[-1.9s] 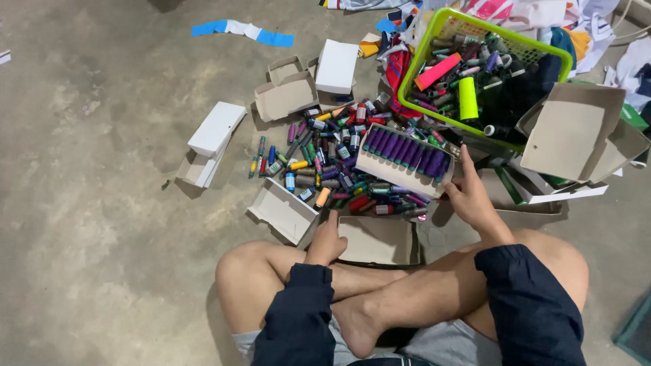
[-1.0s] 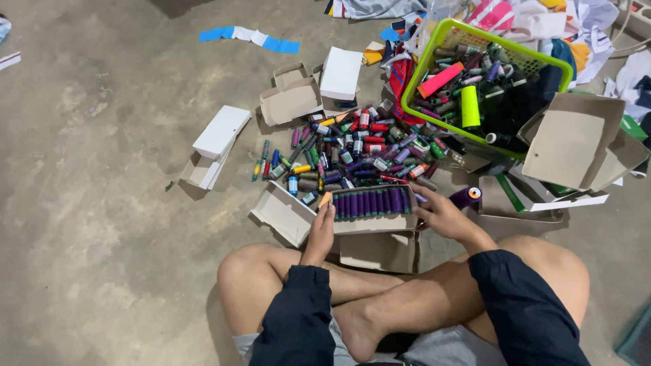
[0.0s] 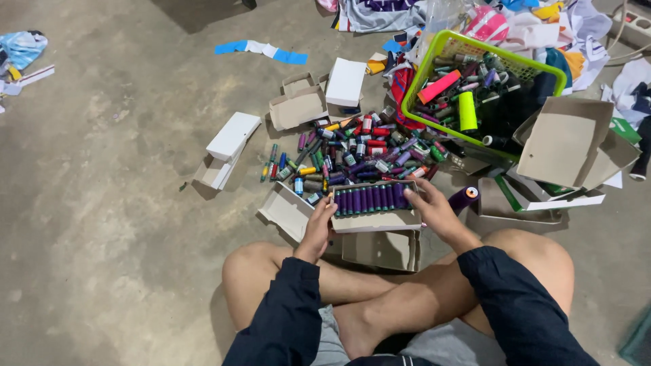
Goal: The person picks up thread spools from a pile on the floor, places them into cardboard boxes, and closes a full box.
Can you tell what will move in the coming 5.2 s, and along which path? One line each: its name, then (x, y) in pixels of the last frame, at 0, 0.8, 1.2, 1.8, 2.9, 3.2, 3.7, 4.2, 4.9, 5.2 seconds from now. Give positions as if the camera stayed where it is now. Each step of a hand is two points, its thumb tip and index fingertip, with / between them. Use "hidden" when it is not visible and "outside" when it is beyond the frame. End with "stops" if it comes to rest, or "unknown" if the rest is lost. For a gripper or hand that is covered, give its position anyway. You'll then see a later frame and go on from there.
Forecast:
cardboard box of purple spools: (374, 205) (360, 192) (363, 200) (394, 194) (383, 212) (381, 225) (379, 235) (381, 246) hidden hidden
empty cardboard tray: (379, 250) (385, 247) (395, 246) (392, 255) stops
green and white Yamalon box lid: (566, 142) (566, 142) (566, 142) (566, 142) (448, 167) (409, 189) (383, 205) (389, 216) (382, 220) (376, 220)
left hand: (332, 206)/(331, 197) (312, 198)/(312, 191) (316, 206)/(316, 200) (352, 187)/(351, 179) (339, 208)/(335, 197) (337, 212)/(331, 205) (335, 214)/(341, 202) (340, 213)/(346, 203) (333, 205)/(348, 204) (327, 198)/(353, 203)
right hand: (406, 189)/(406, 176) (426, 227)/(415, 225) (416, 224)/(418, 216) (501, 202)/(502, 191) (493, 182)/(485, 167) (458, 193)/(445, 188) (425, 225)/(410, 199) (403, 250)/(408, 203) (401, 249)/(398, 205) (396, 263)/(393, 206)

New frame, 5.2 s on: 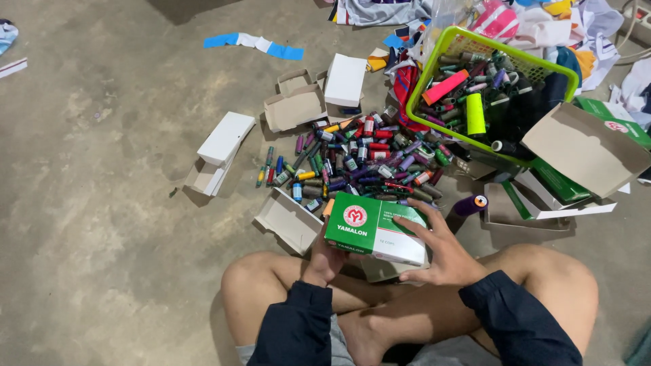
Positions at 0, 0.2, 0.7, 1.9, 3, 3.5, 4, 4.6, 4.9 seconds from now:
cardboard box of purple spools: hidden hidden (375, 228) (403, 250) (384, 254) stops
green and white Yamalon box lid: (376, 230) (377, 229) (440, 160) (412, 140) stops
left hand: (325, 209)/(353, 214) (317, 213)/(351, 213) (324, 215)/(347, 214) (372, 253)/(364, 260) (344, 241)/(339, 228) (347, 242)/(347, 230) (356, 229)/(357, 218) (359, 177)/(354, 170) (348, 178)/(345, 172)
right hand: (399, 279)/(396, 218) (400, 265)/(403, 213) (466, 181)/(450, 184) (421, 236)/(430, 217) (428, 245)/(418, 226) (426, 242)/(418, 229) (410, 236)/(411, 220) (403, 232)/(404, 220) (433, 214)/(435, 207)

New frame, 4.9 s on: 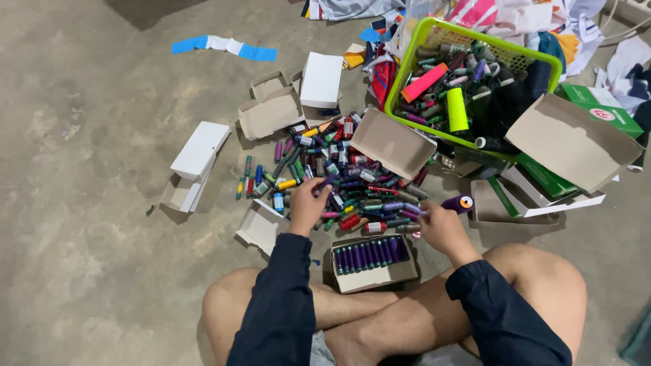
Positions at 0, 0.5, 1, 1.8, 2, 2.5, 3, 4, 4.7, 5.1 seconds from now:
small purple thread spool: (325, 183) (339, 214) (346, 214) (351, 213) (353, 209) (364, 194) (356, 204) (356, 204) (354, 207) (353, 209)
left hand: (329, 188)/(325, 182) (333, 217)/(337, 209) (346, 220)/(343, 211) (345, 212)/(344, 212) (348, 211)/(347, 202) (352, 213)/(359, 208) (358, 216)/(368, 210) (346, 216)/(338, 190) (346, 216)/(353, 215) (345, 211)/(354, 210)
right hand: (420, 219)/(421, 211) (394, 200)/(389, 189) (383, 212)/(388, 201) (359, 220)/(353, 202) (363, 211)/(360, 205) (375, 198)/(374, 191) (367, 209)/(361, 197) (370, 204)/(360, 207) (367, 208)/(359, 211) (365, 208)/(358, 216)

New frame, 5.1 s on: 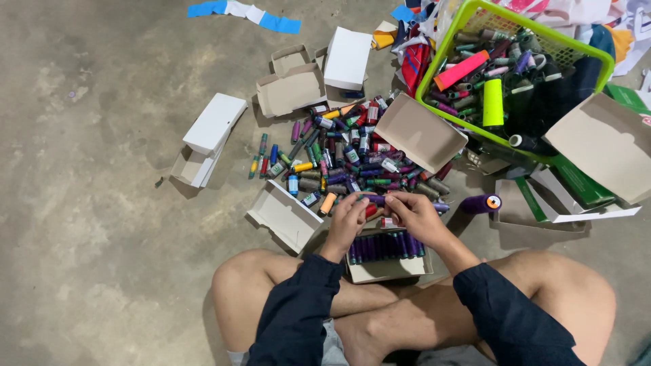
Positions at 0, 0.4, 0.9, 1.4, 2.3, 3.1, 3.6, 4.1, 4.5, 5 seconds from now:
small purple thread spool: (373, 199) (373, 200) (364, 195) (363, 195) (363, 194) (371, 197) (371, 197) (366, 196) (378, 200) (377, 256)
red thread snips: hidden hidden (394, 197) (415, 187) (376, 207) hidden hidden hidden (406, 197) (396, 242)
left hand: (365, 201)/(374, 200) (361, 195)/(358, 214) (355, 192)/(353, 210) (356, 188)/(351, 208) (360, 187)/(354, 206) (365, 189)/(358, 207) (367, 190)/(359, 206) (361, 189)/(357, 204) (374, 198)/(374, 208) (336, 217)/(347, 211)
right hand: (387, 199)/(379, 207) (385, 196)/(379, 209) (399, 204)/(399, 193) (407, 198)/(405, 187) (382, 205)/(382, 229) (382, 203)/(381, 227) (382, 205)/(378, 223) (388, 209)/(390, 228) (384, 207)/(389, 214) (387, 256)/(393, 248)

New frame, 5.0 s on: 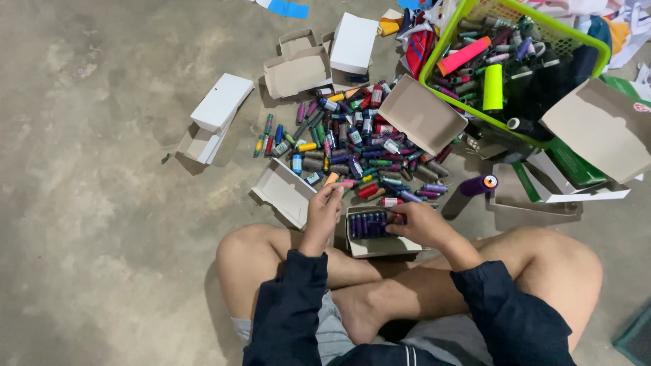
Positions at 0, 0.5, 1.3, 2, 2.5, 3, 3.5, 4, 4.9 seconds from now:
small purple thread spool: (378, 228) (366, 250) (365, 243) stops
red thread snips: (397, 218) (380, 243) (407, 213) (436, 182) hidden hidden hidden hidden hidden
left hand: (340, 189)/(351, 184) (348, 234)/(358, 227) (347, 213)/(354, 207) (339, 177)/(348, 165) (355, 227)/(344, 218) (353, 230)/(347, 216) (351, 227)/(350, 218) (353, 227)/(351, 216) (343, 226)/(340, 215)
right hand: (387, 230)/(393, 224) (377, 250)/(374, 236) (383, 229)/(384, 220) (413, 187)/(414, 191) (420, 216)/(428, 222) (422, 227)/(429, 217) (428, 224)/(436, 221) (433, 224)/(437, 221) (428, 220)/(426, 212)

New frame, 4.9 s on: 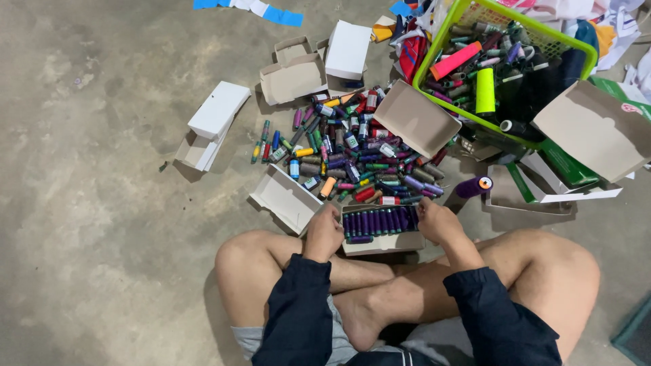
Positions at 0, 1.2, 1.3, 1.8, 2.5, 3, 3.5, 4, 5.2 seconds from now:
cardboard box of purple spools: (381, 229) (383, 229) (384, 230) (380, 230) (376, 231) (366, 235) stops
red thread snips: hidden hidden hidden hidden hidden hidden (394, 199) (383, 228) (299, 257)
left hand: (340, 229)/(336, 217) (346, 224)/(345, 215) (347, 225)/(346, 217) (342, 221)/(343, 216) (345, 215)/(339, 210) (346, 206)/(353, 201) (400, 210)/(391, 179) (374, 223)/(368, 219) outside
right hand: (423, 220)/(421, 213) (423, 222)/(428, 212) (424, 223)/(427, 213) (420, 225)/(424, 218) (412, 218)/(415, 211) (410, 199)/(408, 190) (382, 197)/(372, 214) (375, 244)/(370, 221) (302, 253)/(291, 244)

